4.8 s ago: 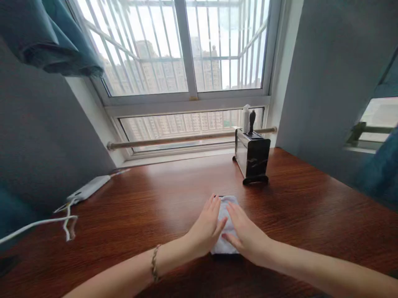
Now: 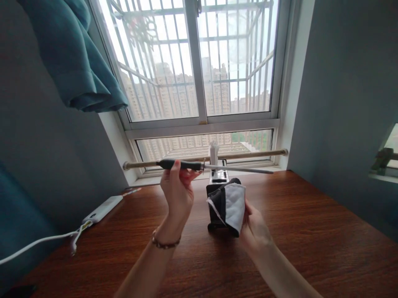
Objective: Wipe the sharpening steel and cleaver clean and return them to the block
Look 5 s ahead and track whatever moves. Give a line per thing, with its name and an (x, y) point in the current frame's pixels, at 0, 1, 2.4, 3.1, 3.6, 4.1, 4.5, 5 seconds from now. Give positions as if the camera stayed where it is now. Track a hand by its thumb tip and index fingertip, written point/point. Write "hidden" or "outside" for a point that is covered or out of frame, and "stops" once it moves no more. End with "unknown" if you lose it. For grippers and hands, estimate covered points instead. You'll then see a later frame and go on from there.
white and black cloth: (229, 207) (257, 249) (324, 236) (279, 248) (240, 258) (237, 261) (240, 267) (246, 248)
black-handled sharpening steel: (211, 167) (265, 253) (254, 245) (248, 241) (239, 233) (248, 239) (250, 239) (256, 247)
left hand: (185, 171)/(187, 179) (230, 265)/(242, 276) (234, 270)/(233, 280) (234, 262)/(234, 273) (224, 254)/(227, 268) (235, 264)/(232, 275) (232, 270)/(232, 273) (233, 278)/(232, 281)
right hand: (241, 197)/(234, 190) (258, 249)/(260, 249) (340, 243)/(336, 234) unknown

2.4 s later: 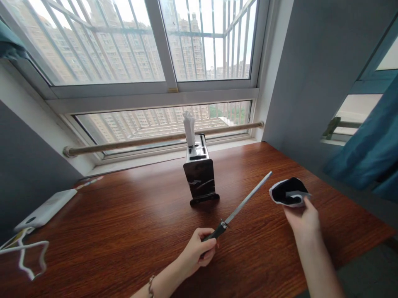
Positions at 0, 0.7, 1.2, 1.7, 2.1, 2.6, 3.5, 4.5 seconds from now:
white and black cloth: (290, 193) (255, 211) (223, 227) (220, 230) (222, 233) (228, 218) (257, 208) (274, 200)
black-handled sharpening steel: (235, 213) (229, 210) (221, 205) (229, 208) (230, 208) (236, 213) (243, 224) (246, 221)
left hand: (217, 239)/(216, 245) (217, 231)/(217, 239) (206, 227)/(210, 239) (217, 232)/(215, 242) (215, 237)/(215, 239) (216, 243)/(215, 245) (220, 249)/(218, 251) (221, 243)/(216, 250)

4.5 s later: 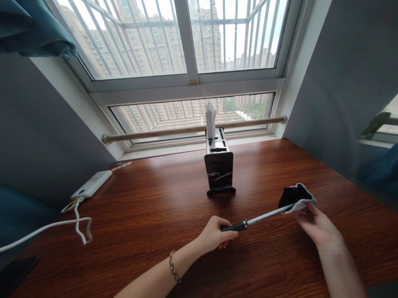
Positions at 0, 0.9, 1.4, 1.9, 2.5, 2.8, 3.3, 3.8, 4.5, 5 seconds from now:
white and black cloth: (296, 199) (265, 202) (249, 221) (248, 224) (270, 206) (296, 198) (302, 199) (263, 210) (255, 214) (232, 231)
black-handled sharpening steel: (264, 217) (256, 209) (258, 212) (258, 211) (258, 211) (259, 215) (261, 217) (259, 211) (249, 199) (255, 209)
left hand: (238, 234)/(232, 239) (234, 229)/(230, 235) (235, 234)/(232, 238) (234, 233)/(232, 237) (234, 232)/(232, 234) (235, 236)/(233, 235) (235, 233)/(233, 227) (233, 227)/(231, 227) (227, 219)/(227, 228) (232, 228)/(225, 235)
right hand: (304, 203)/(307, 201) (274, 202)/(271, 196) (254, 218)/(250, 216) (252, 221)/(247, 218) (275, 204)/(274, 200) (300, 199)/(303, 196) (307, 200)/(311, 197) (270, 207)/(267, 205) (257, 213)/(255, 206) (234, 230)/(234, 223)

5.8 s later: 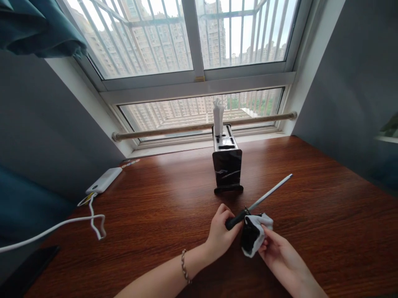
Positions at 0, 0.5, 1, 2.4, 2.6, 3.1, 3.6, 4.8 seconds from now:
white and black cloth: (256, 233) (238, 223) (268, 206) (303, 197) (279, 205) (282, 209) (310, 209) (284, 216)
black-handled sharpening steel: (256, 203) (254, 203) (258, 203) (263, 211) (263, 208) (267, 212) (276, 218) hidden
left hand: (239, 223)/(236, 226) (240, 222)/(235, 224) (240, 221)/(234, 224) (246, 226)/(242, 233) (246, 224)/(242, 231) (247, 229)/(243, 232) (245, 230)/(251, 216) unknown
right hand: (262, 227)/(261, 224) (250, 235)/(235, 221) (274, 215)/(268, 206) (310, 199)/(310, 195) (286, 204)/(286, 201) (284, 203)/(284, 199) (312, 205)/(313, 201) (285, 209)/(283, 209)

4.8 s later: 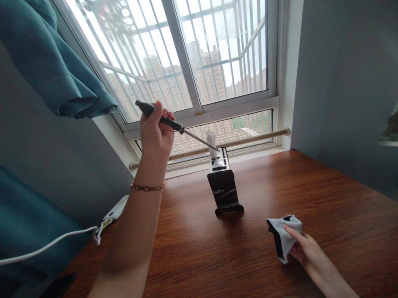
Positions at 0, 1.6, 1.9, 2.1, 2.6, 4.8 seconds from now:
white and black cloth: (284, 236) (286, 236) (286, 236) (286, 237) (287, 236) (269, 223)
black-handled sharpening steel: hidden (217, 141) (216, 148) stops
cleaver with white-wrapped handle: (212, 145) (212, 145) (212, 145) (212, 145) (211, 146) (265, 213)
right hand: (283, 228)/(283, 228) (285, 227)/(285, 227) (285, 227)/(284, 225) (285, 228)/(285, 226) (286, 228)/(285, 226) (272, 214)/(273, 213)

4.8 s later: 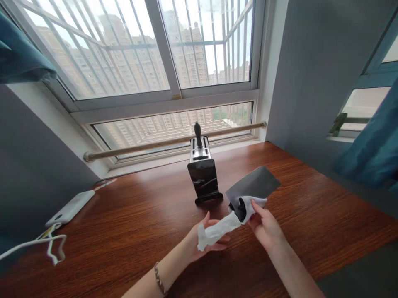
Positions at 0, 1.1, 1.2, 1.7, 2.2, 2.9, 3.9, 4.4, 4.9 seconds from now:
white and black cloth: (246, 208) (285, 195) (305, 190) (227, 223) (250, 203) (253, 201) (279, 203) (241, 215) (224, 226)
cleaver with white-wrapped handle: (244, 199) (233, 223) (233, 224) (236, 218) (232, 225) (232, 226) (236, 228) (231, 229) (234, 218)
left hand: (213, 215)/(230, 228) (223, 265)/(213, 262) (222, 263)/(212, 261) (224, 260)/(216, 259) (225, 261)/(214, 259) (225, 263)/(214, 260) (225, 269)/(215, 266) (225, 264)/(216, 263) (225, 259)/(215, 262)
right hand: (250, 200)/(250, 199) (279, 194)/(284, 190) (292, 190)/(301, 187) (226, 239)/(220, 223) (243, 216)/(241, 204) (249, 209)/(244, 197) (283, 195)/(277, 199) (238, 230)/(232, 216) (221, 240)/(215, 231)

